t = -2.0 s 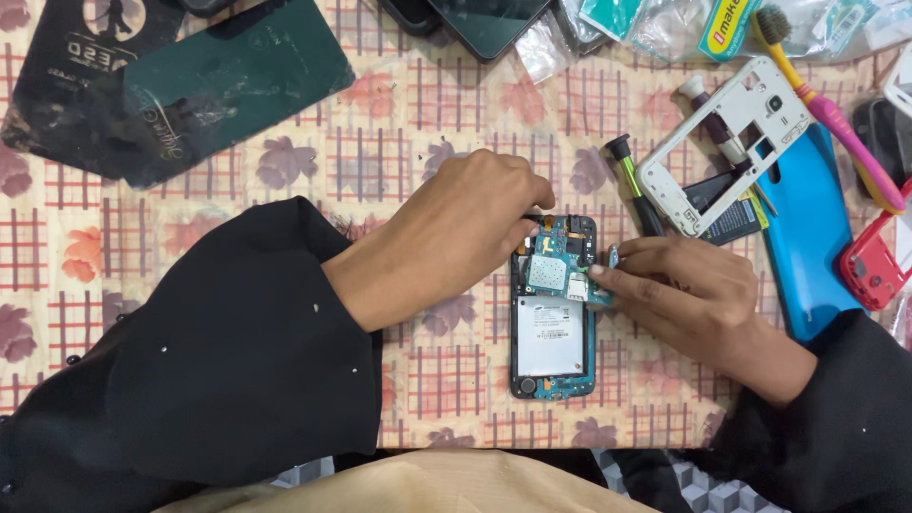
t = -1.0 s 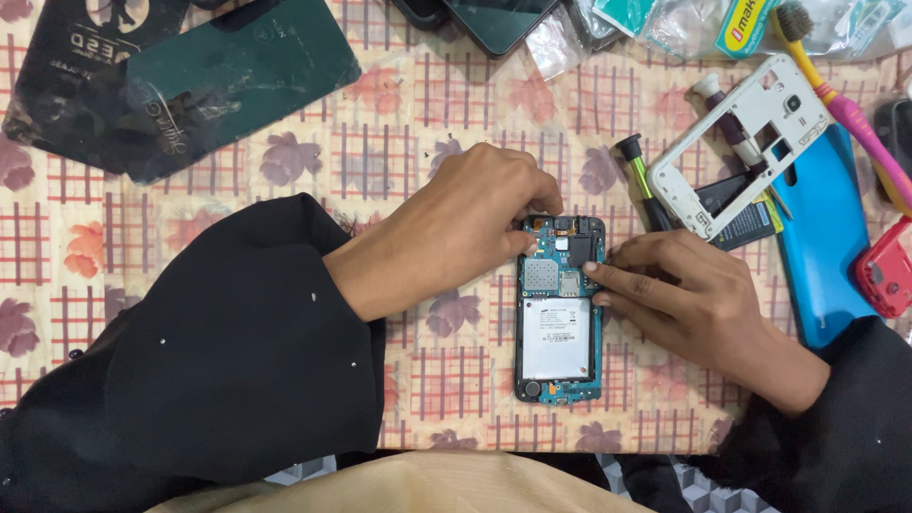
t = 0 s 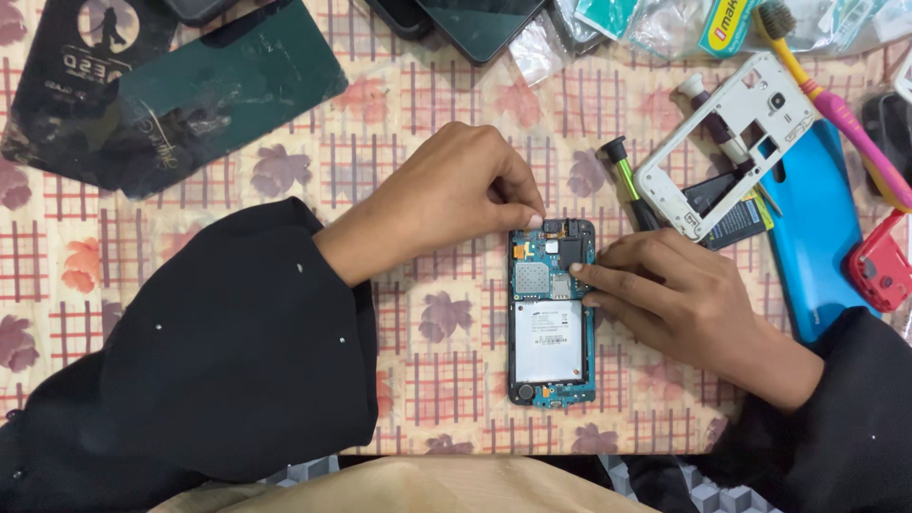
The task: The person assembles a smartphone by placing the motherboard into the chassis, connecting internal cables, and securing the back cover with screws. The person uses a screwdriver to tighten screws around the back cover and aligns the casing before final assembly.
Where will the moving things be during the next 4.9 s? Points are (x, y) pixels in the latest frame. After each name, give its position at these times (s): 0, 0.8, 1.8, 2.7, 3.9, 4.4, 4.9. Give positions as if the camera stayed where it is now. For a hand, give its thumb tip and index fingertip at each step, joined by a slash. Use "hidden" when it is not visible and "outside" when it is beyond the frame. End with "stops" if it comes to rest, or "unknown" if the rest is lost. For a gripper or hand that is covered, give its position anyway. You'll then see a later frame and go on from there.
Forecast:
blue phone motherboard: (553, 271) (565, 257) (565, 257) (565, 257) (572, 255) stops
left hand: (532, 222)/(532, 207) (526, 208)/(530, 198) (548, 292)/(550, 253) (543, 297)/(555, 251) (539, 300)/(556, 248) (549, 295)/(567, 240) (548, 294)/(564, 252)
right hand: (594, 303)/(580, 269) (605, 287)/(597, 264) (611, 313)/(603, 298) (605, 328)/(593, 317) (593, 391)/(585, 370) (580, 410)/(589, 382) (569, 401)/(572, 368)

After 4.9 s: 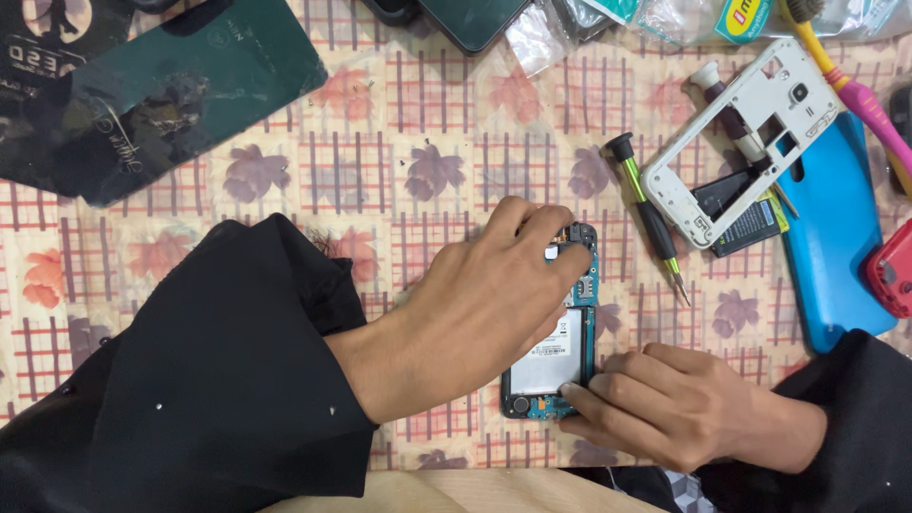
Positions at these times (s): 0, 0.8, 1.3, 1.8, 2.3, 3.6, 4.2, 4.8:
blue phone motherboard: (584, 289) (583, 262) (583, 262) (577, 261) (578, 262) (576, 263) (563, 282) (562, 280)
left hand: (551, 306)/(568, 262) (513, 316)/(581, 272) (515, 314)/(580, 270) (516, 311)/(585, 267) (518, 313)/(593, 272) (515, 315)/(590, 272) (538, 409)/(597, 267) (539, 410)/(592, 259)
right hand: (570, 415)/(574, 383) (576, 420)/(580, 393) (572, 432)/(582, 401) (570, 440)/(582, 405) (573, 427)/(582, 397) (574, 430)/(591, 402) (568, 441)/(585, 396) (603, 430)/(571, 404)

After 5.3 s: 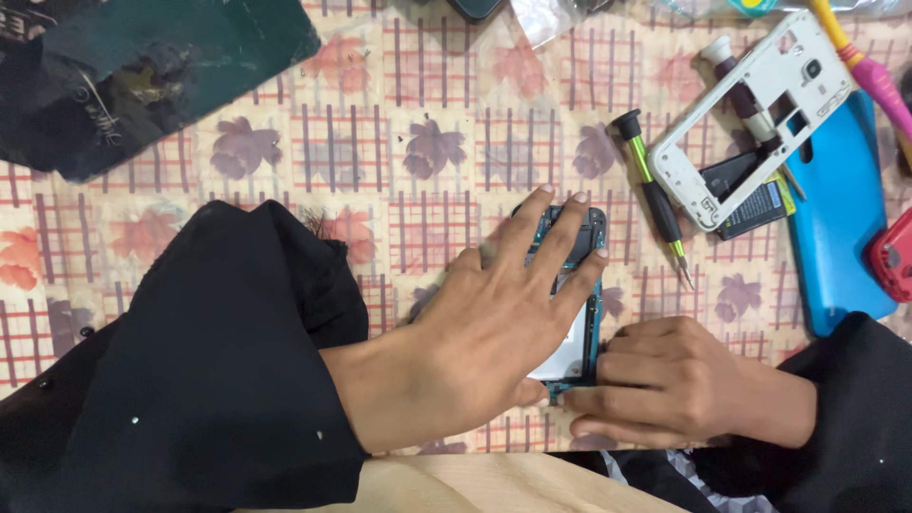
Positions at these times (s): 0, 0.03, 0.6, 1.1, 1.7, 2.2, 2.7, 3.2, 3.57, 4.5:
black smartphone chassis with screen: (574, 331) (574, 331) (574, 331) (574, 331) (574, 331) (574, 331) (574, 331) (574, 331) (574, 331) (551, 333)
white phone rear housing frame: (752, 120) (752, 120) (752, 120) (752, 120) (752, 120) (743, 134) (790, 144) (716, 195) (637, 266) (560, 319)
left hand: (533, 391)/(593, 248) (538, 393)/(593, 248) (549, 366)/(592, 247) (550, 313)/(587, 217) (381, 112)/(393, 73) (387, 132)/(377, 96) (458, 191)/(457, 164) (515, 308)/(527, 219) (522, 310)/(529, 219) (525, 314)/(549, 220)
right hand: (576, 425)/(574, 397) (575, 425)/(575, 397) (620, 311)/(612, 291) (624, 320)/(617, 309) (632, 292)/(653, 274) (656, 238)/(696, 170) (673, 280)/(701, 246) (636, 321)/(656, 287) (605, 371)/(602, 349) (560, 439)/(552, 387)

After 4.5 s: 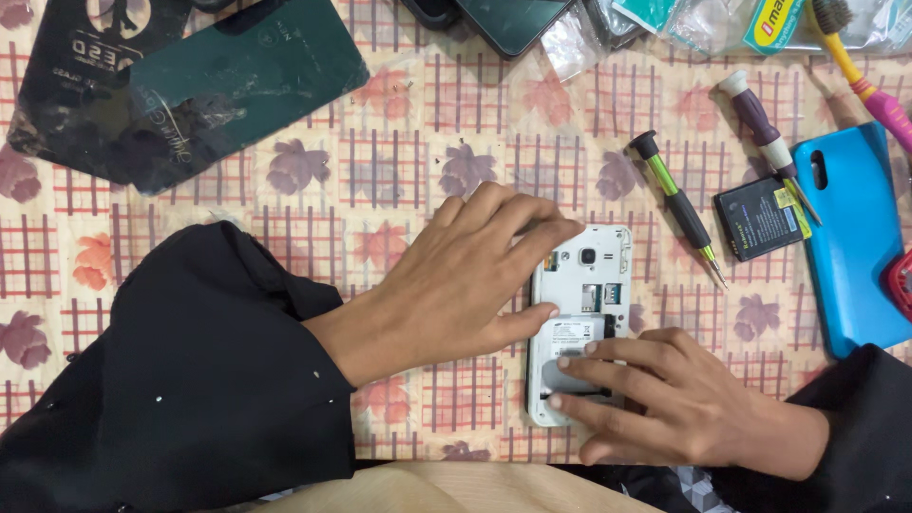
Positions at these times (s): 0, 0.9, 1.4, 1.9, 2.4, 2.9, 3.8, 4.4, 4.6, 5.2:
black smartphone chassis with screen: (571, 331) (567, 356) (559, 353) (576, 384) (571, 376) (569, 382) (573, 367) (581, 380) (584, 380) (591, 378)
white phone rear housing frame: (579, 322) (570, 349) (560, 345) (575, 378) (571, 369) (566, 374) (573, 359) (589, 369) (593, 368) (596, 365)
left hand: (544, 318)/(567, 227) (541, 351)/(559, 250) (495, 358)/(546, 245) (508, 353)/(552, 283) (505, 397)/(570, 274) (535, 426)/(567, 276) (566, 323)/(574, 305) (573, 333)/(575, 297) (570, 329)/(574, 296) (571, 329)/(567, 313)
right hand: (578, 441)/(570, 388) (611, 340)/(624, 242) (593, 337)/(592, 230) (585, 361)/(583, 266) (591, 396)/(594, 291) (596, 476)/(554, 479) (614, 458)/(571, 449) (618, 330)/(613, 292) (626, 323)/(626, 297) (632, 305)/(627, 305)

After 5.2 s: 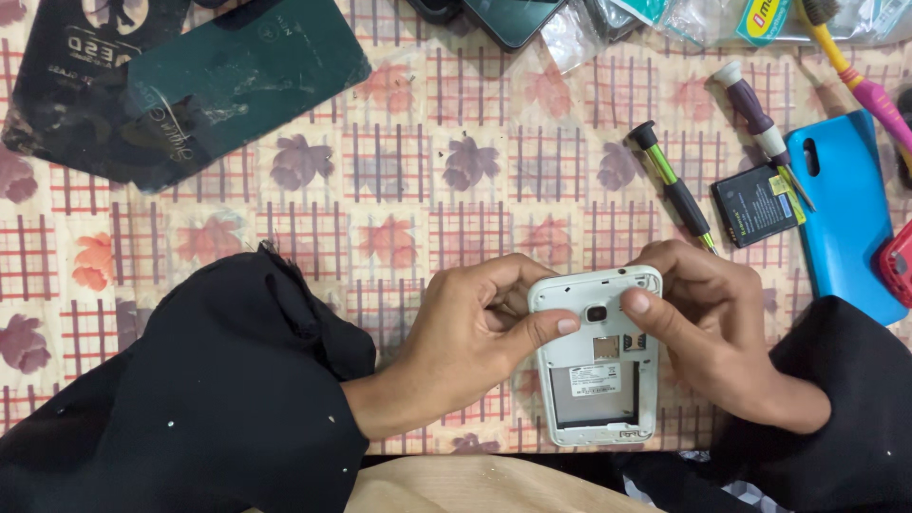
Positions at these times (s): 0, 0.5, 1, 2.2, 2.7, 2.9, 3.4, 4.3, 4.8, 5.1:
black smartphone chassis with screen: (594, 372) (595, 372) (567, 359) (551, 401) (602, 323) (625, 262) (576, 246) (607, 297) (600, 306) (610, 344)
white phone rear housing frame: (598, 359) (601, 360) (585, 343) (561, 390) (616, 305) (639, 245) (587, 244) (633, 302) (601, 296) (611, 327)
left hand: (572, 323)/(567, 307) (576, 331)/(579, 296) (565, 333)/(556, 324) (562, 314)/(563, 317) (578, 341)/(580, 285) (574, 350)/(569, 336) (516, 295)/(546, 299) (562, 380)/(578, 229) (539, 330)/(554, 294) (552, 351)/(574, 307)
right hand: (631, 299)/(626, 299) (639, 305)/(632, 290) (631, 319)/(628, 283) (604, 342)/(594, 332) (699, 239)/(676, 262) (769, 176)/(724, 204) (702, 209)/(667, 201) (727, 373)/(737, 324) (690, 302)/(693, 257) (680, 339)/(704, 282)

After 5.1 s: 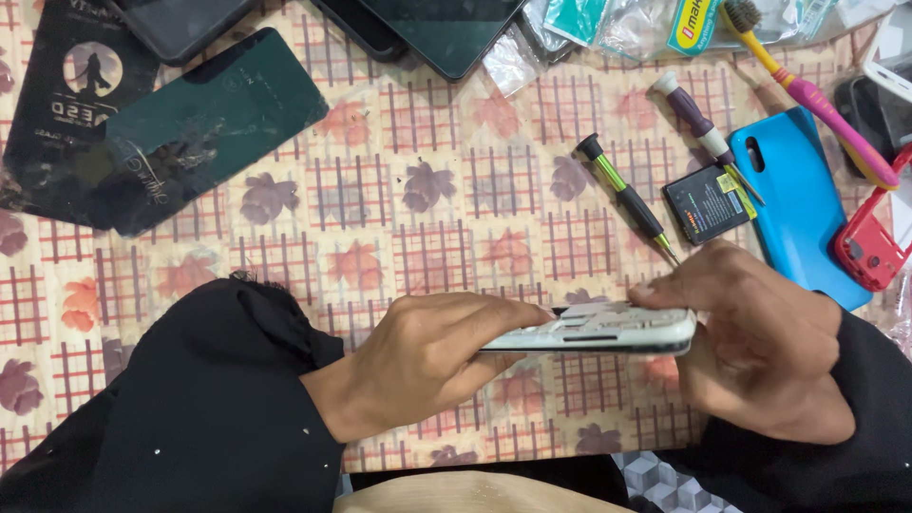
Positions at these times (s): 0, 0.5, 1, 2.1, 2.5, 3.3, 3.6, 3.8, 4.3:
black smartphone chassis with screen: (584, 348) (544, 287) (544, 292) (629, 302) (632, 234) (546, 311) stops
white phone rear housing frame: (584, 331) (559, 295) (567, 311) (629, 294) (632, 213) (547, 307) stops
green and black screwdriver: (630, 200) (630, 200) (630, 200) (630, 200) (630, 200) (630, 200) (630, 200) (626, 219) (645, 213)
left hand: (524, 358)/(540, 314) (623, 390)/(641, 357) (579, 383)/(593, 370) (560, 286)/(541, 266) (541, 238)/(536, 213) (357, 165)/(373, 146) (318, 152)/(347, 140) (318, 147)/(345, 131) (380, 117)/(367, 102)
right hand: (644, 337)/(658, 280) (622, 348)/(653, 332) (625, 370)/(641, 329) (651, 337)/(686, 267) (727, 237)/(762, 226) (585, 360)/(592, 337) (636, 243)/(644, 200) (636, 242)/(644, 178) (662, 233)/(716, 122)

